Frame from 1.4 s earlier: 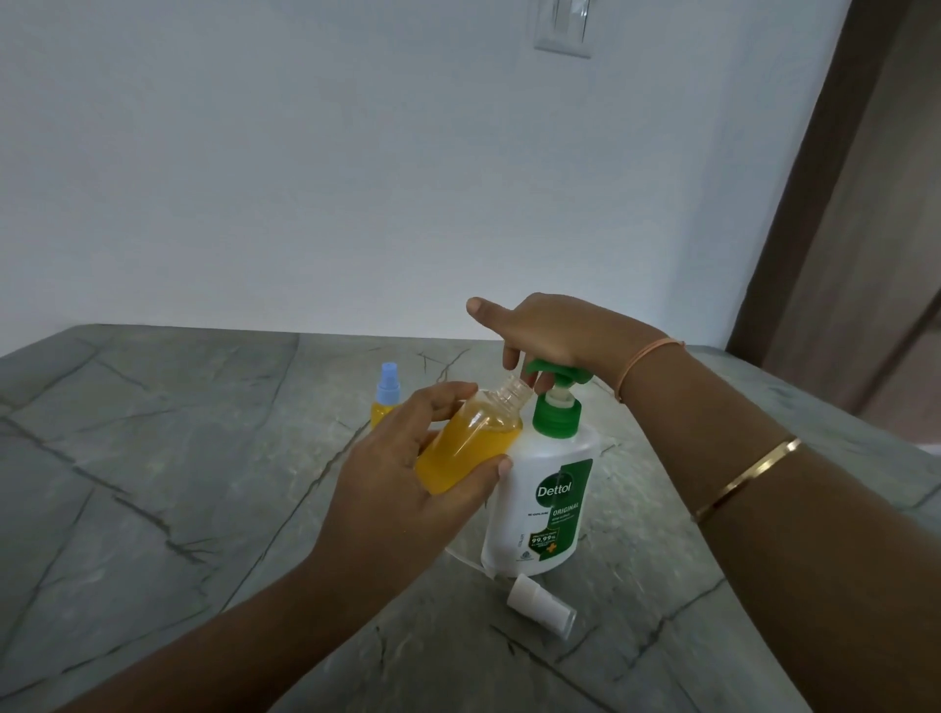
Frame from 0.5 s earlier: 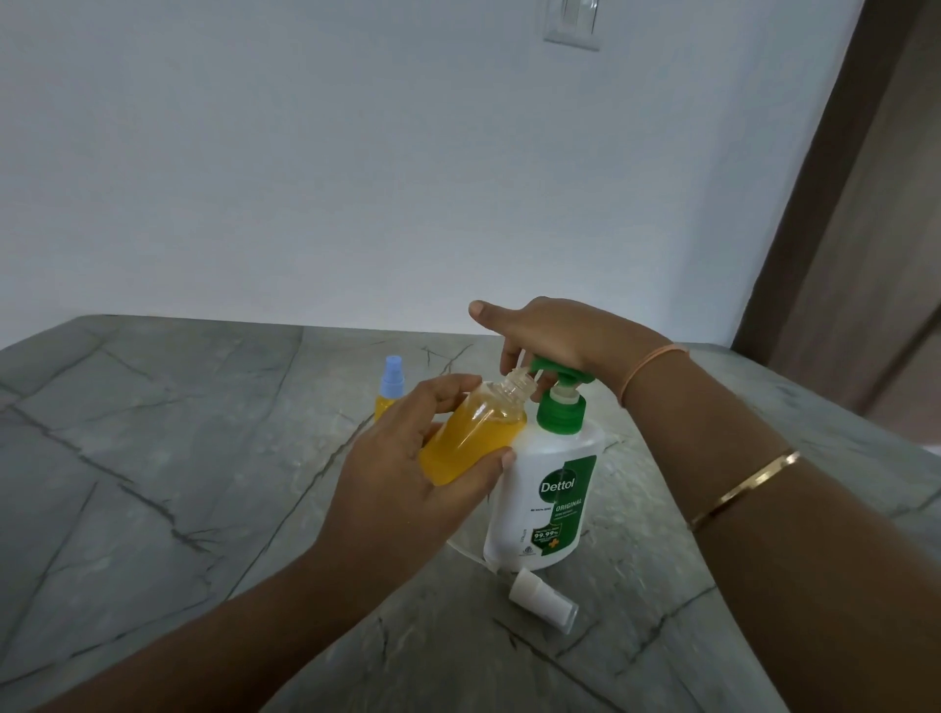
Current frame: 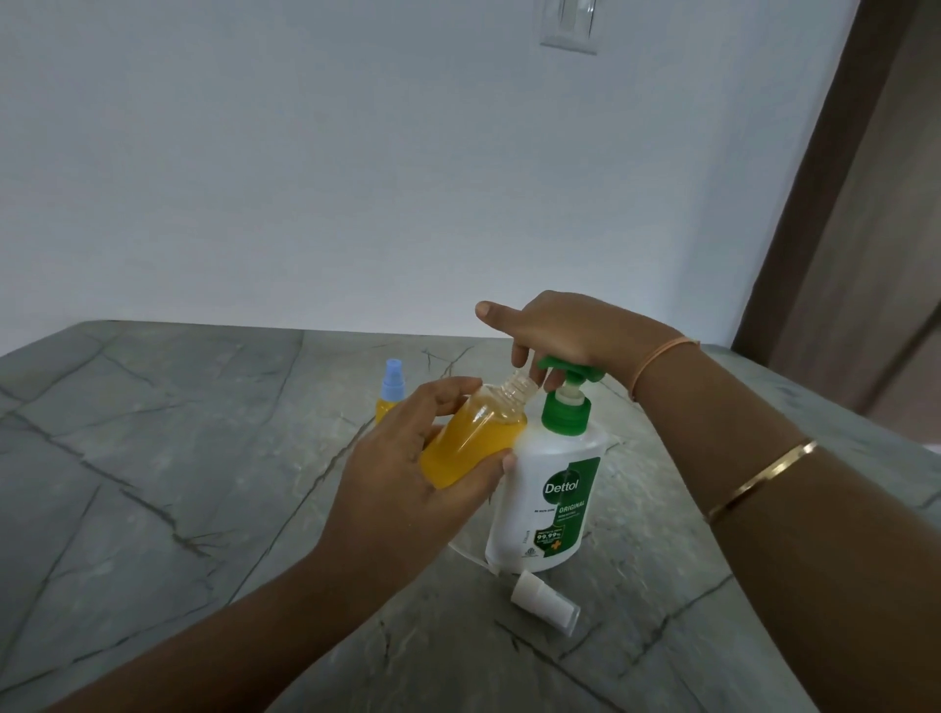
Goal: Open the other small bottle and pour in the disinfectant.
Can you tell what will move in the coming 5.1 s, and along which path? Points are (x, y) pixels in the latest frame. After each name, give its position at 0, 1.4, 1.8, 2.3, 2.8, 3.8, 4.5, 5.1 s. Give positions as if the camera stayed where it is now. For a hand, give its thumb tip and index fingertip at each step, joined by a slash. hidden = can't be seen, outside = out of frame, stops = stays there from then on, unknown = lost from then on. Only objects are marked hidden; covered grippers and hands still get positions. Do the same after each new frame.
left hand: (514, 462)/(486, 383) (523, 463)/(492, 390) (524, 462)/(490, 384) (523, 461)/(491, 389) (523, 463)/(494, 389) (536, 463)/(492, 391) stops
right hand: (474, 299)/(510, 356) (469, 299)/(500, 359) (467, 307)/(496, 370) (465, 312)/(496, 370) (464, 302)/(497, 360) (466, 301)/(498, 365) (467, 294)/(502, 356) (466, 304)/(500, 365)

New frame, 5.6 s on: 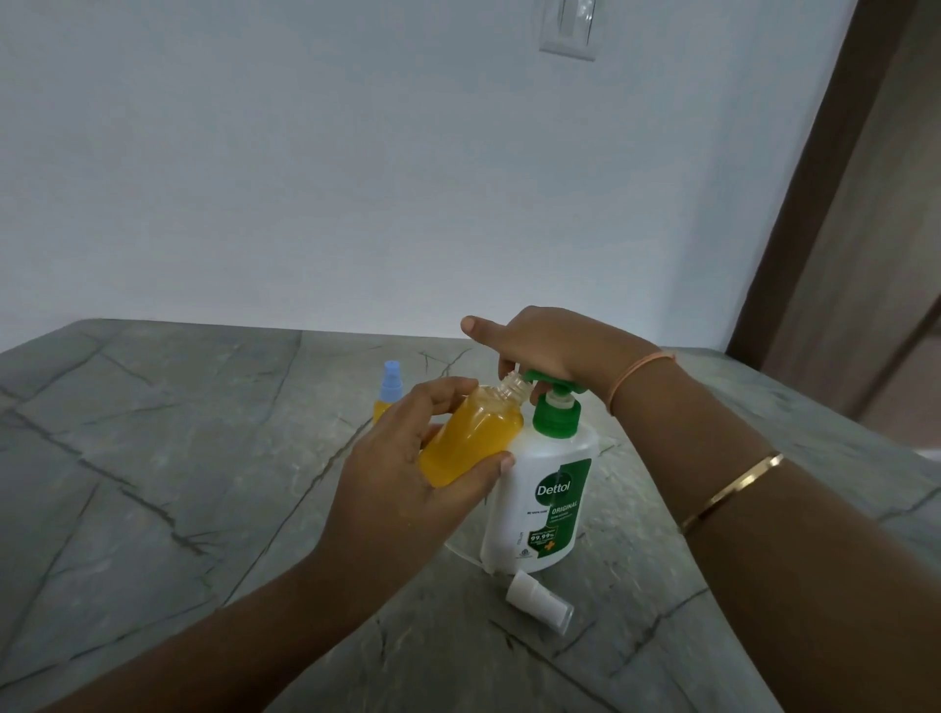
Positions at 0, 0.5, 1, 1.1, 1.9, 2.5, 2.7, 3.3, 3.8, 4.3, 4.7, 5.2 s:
clear small bottle of yellow liquid: (472, 434) (470, 433) (470, 435) (469, 434) (470, 433) (467, 430) (469, 435) (470, 438) (474, 435) (475, 436) (473, 436) (449, 475)
left hand: (528, 465)/(480, 386) (517, 467)/(477, 384) (511, 470)/(483, 397) (510, 467)/(481, 392) (520, 464)/(479, 387) (511, 461)/(474, 383) (516, 468)/(477, 390) (512, 471)/(479, 394) (518, 470)/(485, 395) (519, 463)/(482, 388) (514, 467)/(480, 393) (490, 489)/(442, 432)
right hand: (459, 316)/(492, 364) (461, 308)/(496, 359) (462, 304)/(494, 353) (460, 308)/(491, 359) (463, 313)/(497, 365) (459, 314)/(492, 365) (460, 305)/(497, 357) (462, 306)/(498, 359) (464, 308)/(495, 362) (467, 301)/(497, 356) (469, 299)/(493, 360) (525, 251)/(511, 316)

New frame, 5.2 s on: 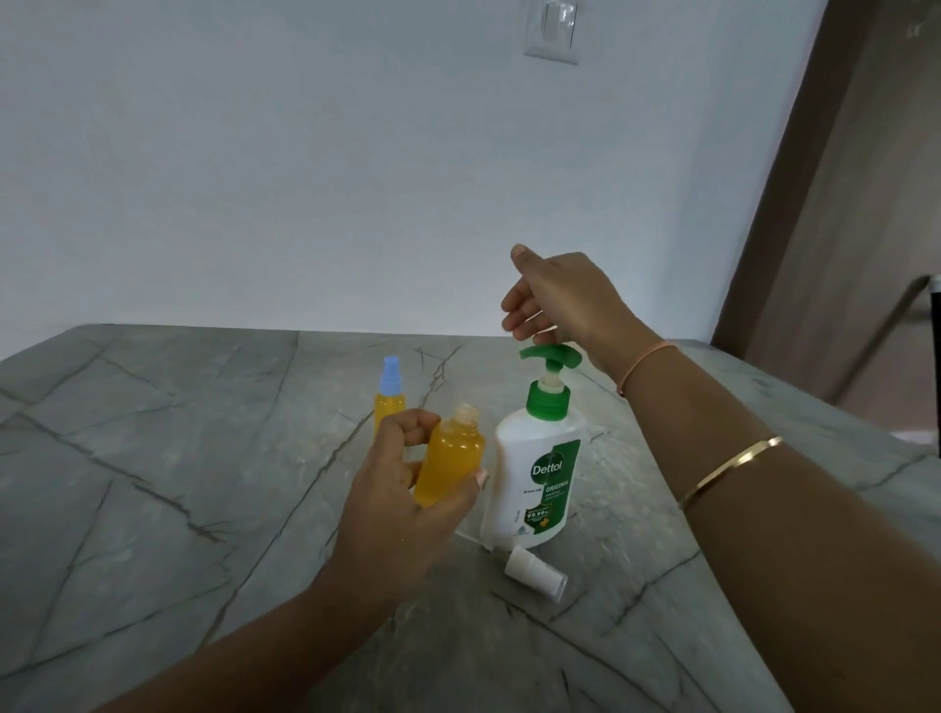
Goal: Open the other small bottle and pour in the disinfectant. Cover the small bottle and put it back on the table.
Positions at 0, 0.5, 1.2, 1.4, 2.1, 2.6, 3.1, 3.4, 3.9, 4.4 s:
clear small bottle of yellow liquid: (450, 459) (422, 498) (415, 514) stops
white spray cap with tube: (535, 573) (535, 573) (515, 535) (518, 476) (452, 419) (419, 420) (412, 442) (410, 449) (408, 458) (408, 463)
left hand: (488, 470)/(442, 420) (457, 494)/(410, 460) (457, 515)/(397, 468) (452, 510)/(398, 465) (448, 511)/(399, 459) stops
right hand: (515, 251)/(504, 311) (514, 365)/(529, 398) (500, 530)/(501, 508) (497, 471)/(492, 460) (433, 407)/(433, 389) (388, 417)/(402, 387) (381, 437)/(395, 414) (404, 451)/(383, 398) (398, 462)/(377, 408) (395, 437)/(393, 426)

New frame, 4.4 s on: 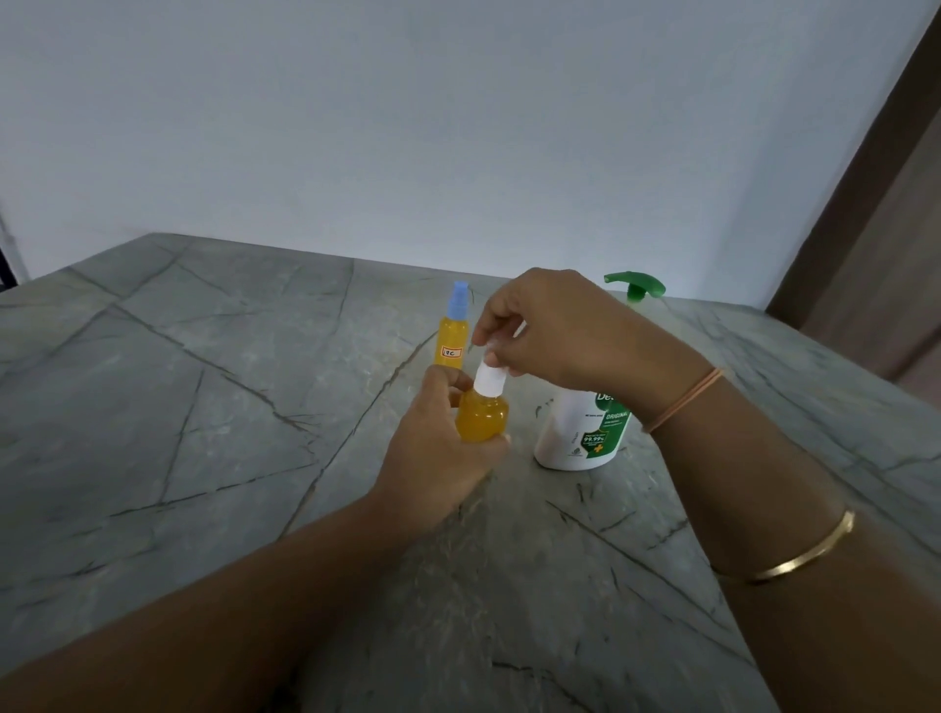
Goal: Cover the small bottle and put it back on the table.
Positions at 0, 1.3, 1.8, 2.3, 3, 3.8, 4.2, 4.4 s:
left hand: (517, 423)/(473, 369) (521, 431)/(478, 375) (518, 429)/(478, 378) (506, 430)/(501, 394) (511, 427)/(507, 387) (515, 439)/(514, 391) (497, 422)/(502, 389) (511, 434)/(510, 391)
right hand: (480, 349)/(474, 341) (456, 375)/(471, 319) (458, 389)/(466, 304) (458, 382)/(469, 360) (468, 375)/(475, 372) (476, 388)/(470, 376) (462, 379)/(469, 379) (457, 386)/(464, 382)

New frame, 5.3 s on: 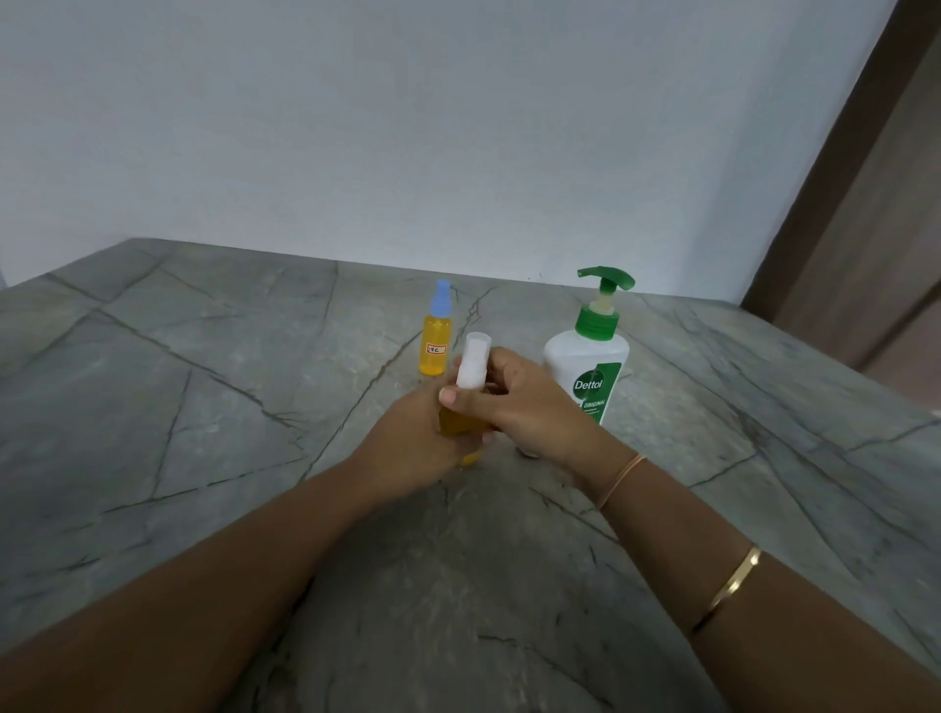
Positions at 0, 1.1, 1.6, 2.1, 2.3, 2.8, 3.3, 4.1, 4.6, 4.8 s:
clear small bottle of yellow liquid: (463, 422) (447, 410) (401, 360) (375, 343) (371, 350) (376, 348) (376, 347) (377, 333) (387, 321) (386, 320)
white spray cap with tube: (473, 362) (453, 348) (418, 300) (385, 287) (379, 294) (380, 294) (380, 294) (381, 283) (390, 273) (390, 274)
small spray bottle with blue cap: (437, 328) (437, 328) (437, 328) (437, 328) (437, 328) (437, 328) (408, 324) (406, 314) (414, 304) (415, 304)
left hand: (499, 424)/(500, 377) (472, 401)/(451, 380) (418, 374)/(380, 321) (377, 352)/(362, 318) (374, 354)/(363, 324) (381, 359)/(340, 314) (384, 353)/(362, 314) (389, 337)/(369, 311) (397, 325)/(378, 303) (398, 326)/(383, 303)
right hand: (440, 387)/(447, 371) (424, 382)/(444, 365) (384, 330)/(406, 340) (358, 310)/(380, 316) (352, 320)/(378, 325) (429, 334)/(437, 320) (416, 339)/(425, 318) (399, 329)/(412, 326) (410, 314)/(415, 317) (409, 318)/(412, 319)

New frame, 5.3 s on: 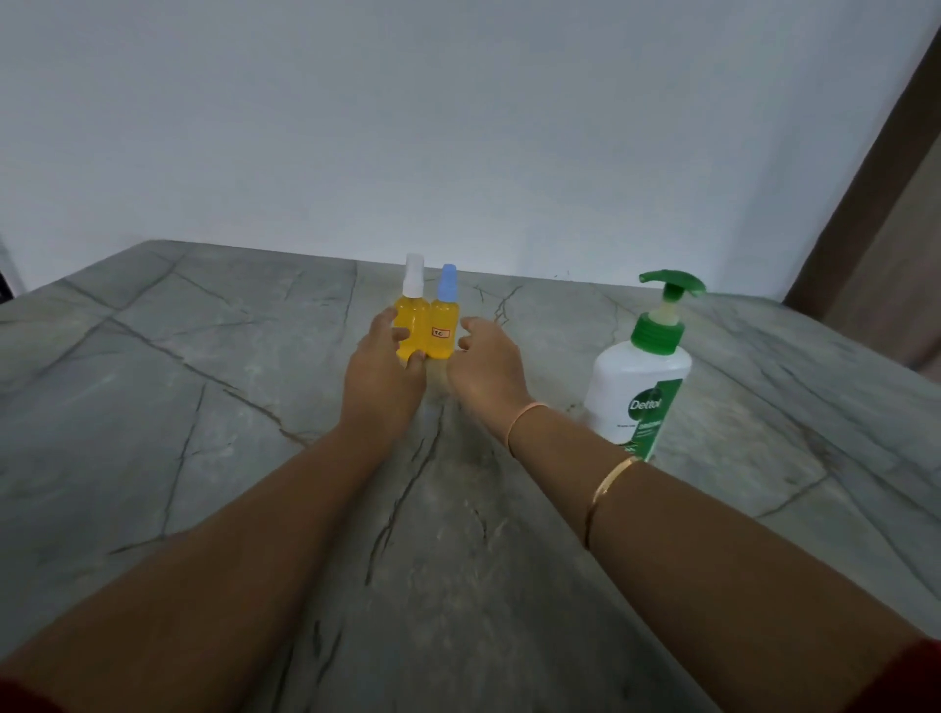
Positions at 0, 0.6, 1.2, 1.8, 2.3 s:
Dettol pump bottle: (638, 388) (638, 388) (609, 378) (547, 325) (541, 321)
left hand: (418, 348)/(391, 303) (539, 403)/(552, 346) (600, 411)/(566, 358) (538, 357)/(514, 323) (527, 357)/(507, 327)
right hand: (458, 342)/(461, 324) (596, 398)/(606, 407) (595, 413)/(614, 366) (541, 357)/(557, 321) (537, 358)/(551, 324)

